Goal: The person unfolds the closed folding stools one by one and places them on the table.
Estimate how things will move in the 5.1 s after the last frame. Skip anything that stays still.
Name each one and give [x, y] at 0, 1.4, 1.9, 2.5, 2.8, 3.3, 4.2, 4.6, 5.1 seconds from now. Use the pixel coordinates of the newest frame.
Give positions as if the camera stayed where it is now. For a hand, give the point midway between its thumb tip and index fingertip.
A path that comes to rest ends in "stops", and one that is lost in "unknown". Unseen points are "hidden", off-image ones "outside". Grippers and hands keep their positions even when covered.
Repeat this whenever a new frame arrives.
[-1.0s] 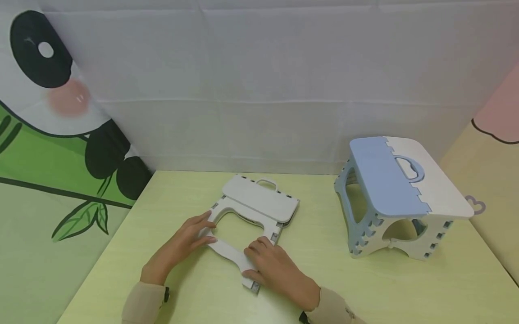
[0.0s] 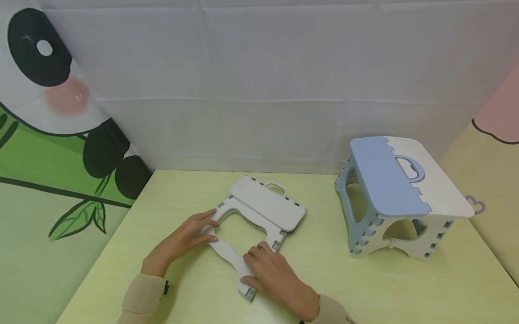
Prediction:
left hand: [210, 234] [220, 227] [231, 232] [241, 238] [246, 241] [255, 250] [262, 258] stops
right hand: [237, 269] [243, 250] [251, 234] [262, 215] [266, 208] [272, 199] [277, 192] stops

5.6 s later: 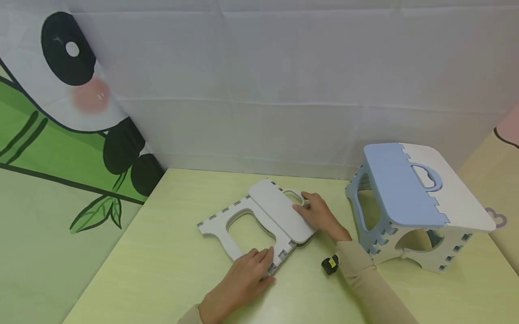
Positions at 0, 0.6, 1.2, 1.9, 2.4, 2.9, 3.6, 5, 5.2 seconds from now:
white and gray folding stool: [263, 227] [264, 227] [268, 226] [271, 225] [273, 223] [275, 222] [280, 218] [294, 207] [296, 205]
left hand: [267, 262] [263, 263] [260, 263] [258, 263] [255, 262] [258, 260] [262, 257] [272, 247] [274, 247]
right hand: [292, 198] [294, 201] [300, 201] [303, 203] [307, 198] [309, 195] [313, 188] [322, 172] [323, 171]

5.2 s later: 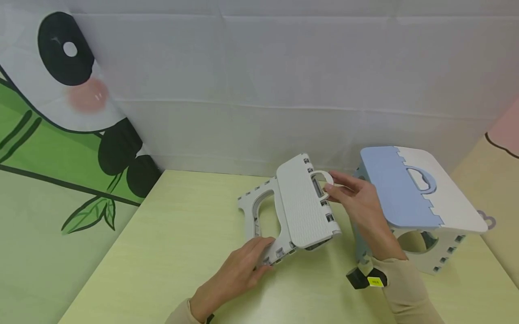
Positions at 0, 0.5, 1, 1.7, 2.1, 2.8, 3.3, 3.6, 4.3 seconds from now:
white and gray folding stool: [290, 212] [293, 211] [294, 209] [296, 207] [299, 206] [302, 205] stops
left hand: [267, 254] [268, 252] [269, 252] [272, 251] [274, 250] [278, 249] [283, 247] [283, 247] [286, 245]
right hand: [319, 178] [319, 176] [319, 174] [319, 171] [319, 170] [319, 167] [319, 165] [317, 163] [311, 159]

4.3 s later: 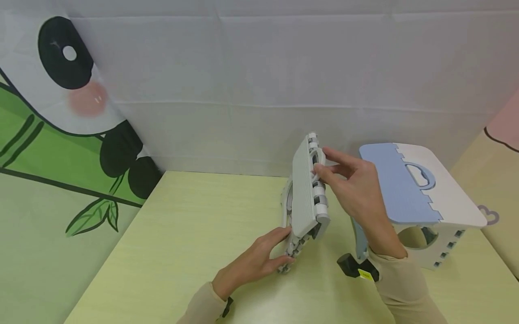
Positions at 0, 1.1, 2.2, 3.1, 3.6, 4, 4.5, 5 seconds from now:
white and gray folding stool: [304, 201] [301, 200] [296, 199] stops
right hand: [310, 158] [298, 156] [293, 164] [301, 183] [300, 195] [300, 205] [300, 214] [298, 226]

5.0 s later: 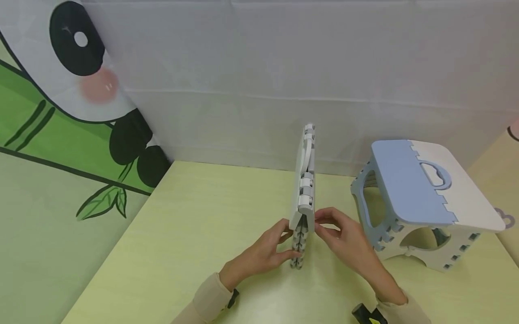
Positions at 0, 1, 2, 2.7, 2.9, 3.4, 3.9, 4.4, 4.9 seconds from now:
right hand: [307, 222] [296, 233] [295, 236] [295, 236] [296, 236] [299, 235] [302, 234] [305, 233] [307, 233]

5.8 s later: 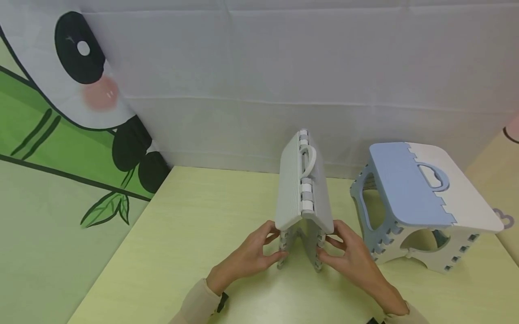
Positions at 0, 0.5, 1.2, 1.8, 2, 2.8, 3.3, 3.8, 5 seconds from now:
left hand: [279, 242] [277, 241] [273, 238] [272, 237] [271, 236] [269, 236] [268, 237] [267, 237] [265, 234]
right hand: [311, 237] [314, 237] [317, 236] [319, 235] [319, 235] [321, 234] [323, 233] [323, 232] [331, 229]

